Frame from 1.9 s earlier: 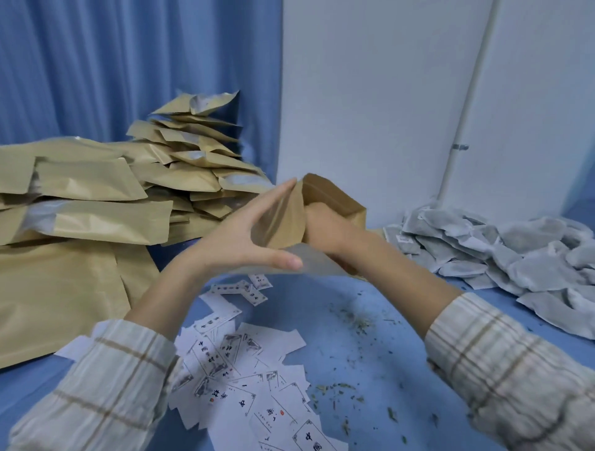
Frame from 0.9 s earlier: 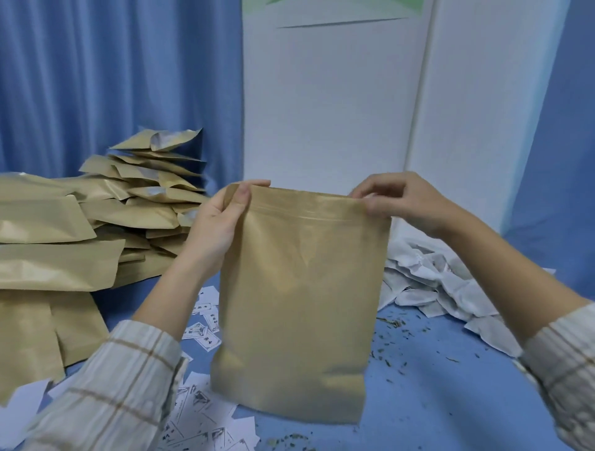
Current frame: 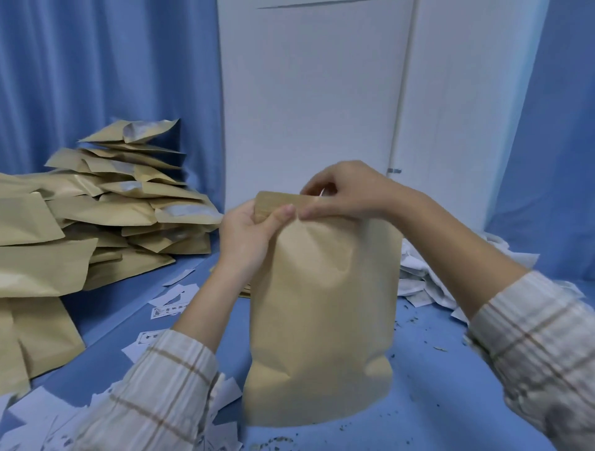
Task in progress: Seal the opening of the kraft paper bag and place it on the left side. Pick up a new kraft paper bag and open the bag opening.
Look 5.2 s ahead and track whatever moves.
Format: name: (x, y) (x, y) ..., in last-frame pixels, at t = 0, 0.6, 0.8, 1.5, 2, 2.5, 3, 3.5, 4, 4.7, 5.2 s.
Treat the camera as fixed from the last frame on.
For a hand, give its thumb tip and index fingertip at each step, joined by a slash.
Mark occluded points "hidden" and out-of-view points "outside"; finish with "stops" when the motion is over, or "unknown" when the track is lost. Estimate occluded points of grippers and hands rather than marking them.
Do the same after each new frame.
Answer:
kraft paper zip bag: (321, 307) (319, 313) (324, 315) (340, 305) (339, 301) (313, 309) (329, 307) (338, 301) (337, 302) (144, 250) outside
left hand: (291, 205)/(288, 208) (277, 203)/(273, 219) (283, 199)/(283, 217) (273, 198)/(269, 235) (250, 197)/(253, 226) (236, 202)/(239, 228) (290, 214)/(279, 214) (285, 213)/(275, 210) (283, 261)/(279, 240) (97, 256)/(152, 251) (116, 264)/(150, 255)
right hand: (295, 211)/(295, 199) (286, 215)/(314, 212) (284, 216)/(299, 212) (301, 221)/(312, 211) (324, 218)/(347, 211) (369, 231)/(383, 224) (316, 223)/(331, 220) (311, 209)/(356, 212) (353, 187)/(368, 195) (233, 243)/(223, 242) (93, 229)/(93, 242)

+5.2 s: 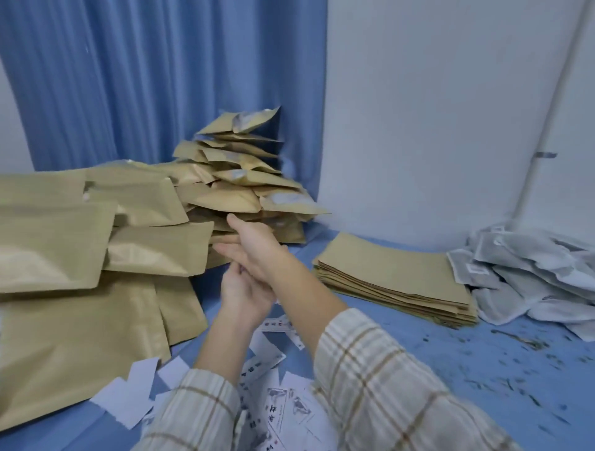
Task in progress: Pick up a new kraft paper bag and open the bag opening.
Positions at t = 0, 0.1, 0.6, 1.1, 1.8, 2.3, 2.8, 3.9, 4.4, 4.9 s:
kraft paper zip bag: (395, 268) (395, 268) (391, 264) (389, 258) (411, 278) (397, 312) (406, 334) (417, 319) (441, 298) (508, 318)
left hand: (241, 252)/(269, 245) (271, 257)/(300, 256) (374, 287)/(379, 292) (367, 266)/(374, 266) (324, 311)/(347, 270) (448, 285)/(439, 266) (428, 280)/(446, 309) (494, 289)/(510, 297) (503, 291)/(511, 305) (564, 290)/(548, 299)
right hand: (224, 217)/(221, 229) (263, 232)/(261, 240) (377, 291)/(390, 275) (380, 294)/(371, 278) (446, 260)/(435, 259) (442, 297)/(443, 300) (448, 298)/(464, 308) (501, 289)/(493, 299) (481, 285)/(462, 303) unknown

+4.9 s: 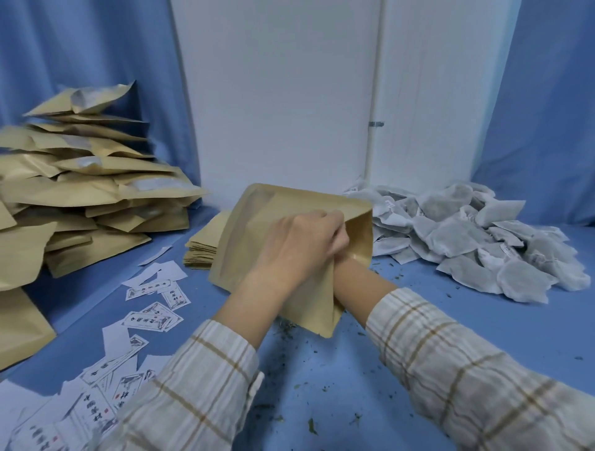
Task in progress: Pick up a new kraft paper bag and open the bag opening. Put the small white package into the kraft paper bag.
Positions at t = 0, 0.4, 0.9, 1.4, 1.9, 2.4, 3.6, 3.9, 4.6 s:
kraft paper zip bag: (288, 253) (279, 248) (279, 239) (277, 243) (280, 237) (281, 240) (278, 242) (278, 241) (302, 242)
small white sachet: hidden (371, 199) (367, 198) (365, 213) (354, 210) (354, 210) (358, 213) (367, 217) hidden
left hand: (335, 224)/(323, 233) (320, 290)/(335, 218) (324, 248)/(313, 200) (325, 251)/(313, 205) (328, 241)/(316, 198) (331, 248)/(320, 203) (326, 250)/(316, 204) (327, 248)/(317, 201) (343, 262)/(343, 214)

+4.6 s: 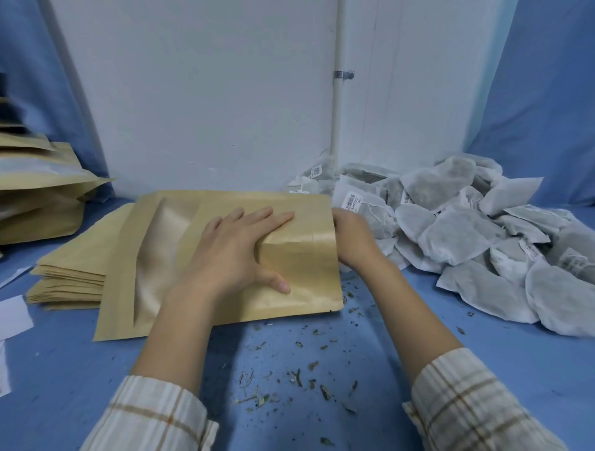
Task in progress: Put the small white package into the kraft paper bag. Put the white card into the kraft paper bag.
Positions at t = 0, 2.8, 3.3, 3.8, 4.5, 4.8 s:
kraft paper zip bag: (223, 260) (215, 271) hidden hidden hidden hidden
left hand: (294, 292)/(294, 208) (329, 317)/(334, 199) unknown

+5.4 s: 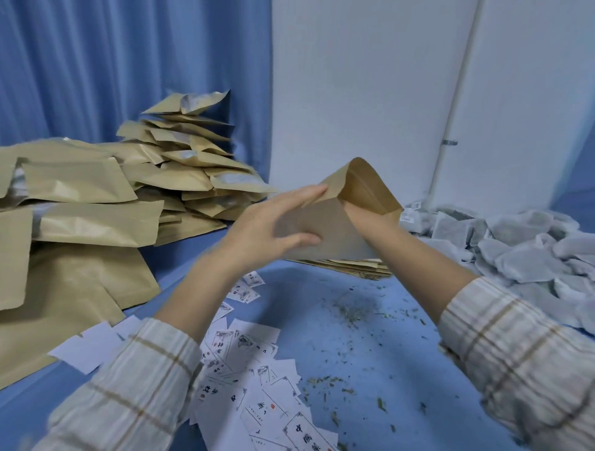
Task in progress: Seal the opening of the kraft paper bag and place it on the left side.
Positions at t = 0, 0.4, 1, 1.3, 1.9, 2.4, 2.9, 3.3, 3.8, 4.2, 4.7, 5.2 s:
kraft paper zip bag: (330, 219) (328, 215) (355, 224) (384, 239) (393, 252) (401, 246) (397, 249) (391, 256) (394, 256) (402, 256) (405, 262) (400, 259)
left hand: (324, 248)/(331, 184) (315, 185)/(313, 179) (335, 135)/(330, 139) (329, 136)/(326, 137) (363, 151)/(364, 152) (360, 158)/(357, 162) (345, 152)/(343, 166) (334, 153)/(332, 168) (325, 148)/(323, 161) (359, 164)/(352, 174) (360, 163)/(360, 169) (341, 166)/(348, 173)

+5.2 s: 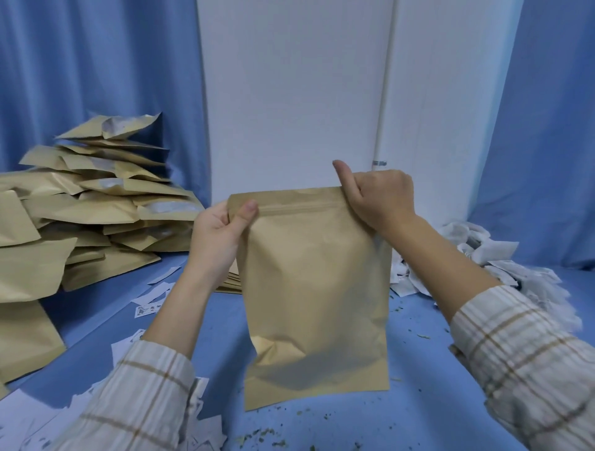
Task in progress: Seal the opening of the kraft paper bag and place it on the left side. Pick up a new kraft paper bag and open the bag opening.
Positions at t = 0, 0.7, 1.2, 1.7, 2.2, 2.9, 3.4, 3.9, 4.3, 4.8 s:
kraft paper zip bag: (314, 296) (305, 287) outside outside hidden hidden hidden hidden hidden hidden
kraft paper zip bag: (206, 261) (206, 261) (206, 261) (206, 261) (206, 261) (238, 265) (218, 345) (200, 373) (257, 325) (237, 302)
left hand: (253, 200)/(260, 208) (244, 252)/(269, 260) outside/(37, 225) (172, 276)/(185, 266) (245, 288)/(248, 293) (240, 273)/(252, 270) (250, 304)/(252, 349) (280, 282)/(271, 293) (207, 328)/(167, 332) (185, 292)/(184, 298)
right hand: (338, 164)/(367, 197) (340, 272)/(334, 262) outside (149, 245)/(143, 250) (263, 290)/(284, 263) (275, 274)/(279, 281) (295, 299)/(300, 300) (275, 308)/(277, 310) (341, 285)/(329, 281) (319, 288)/(318, 276)

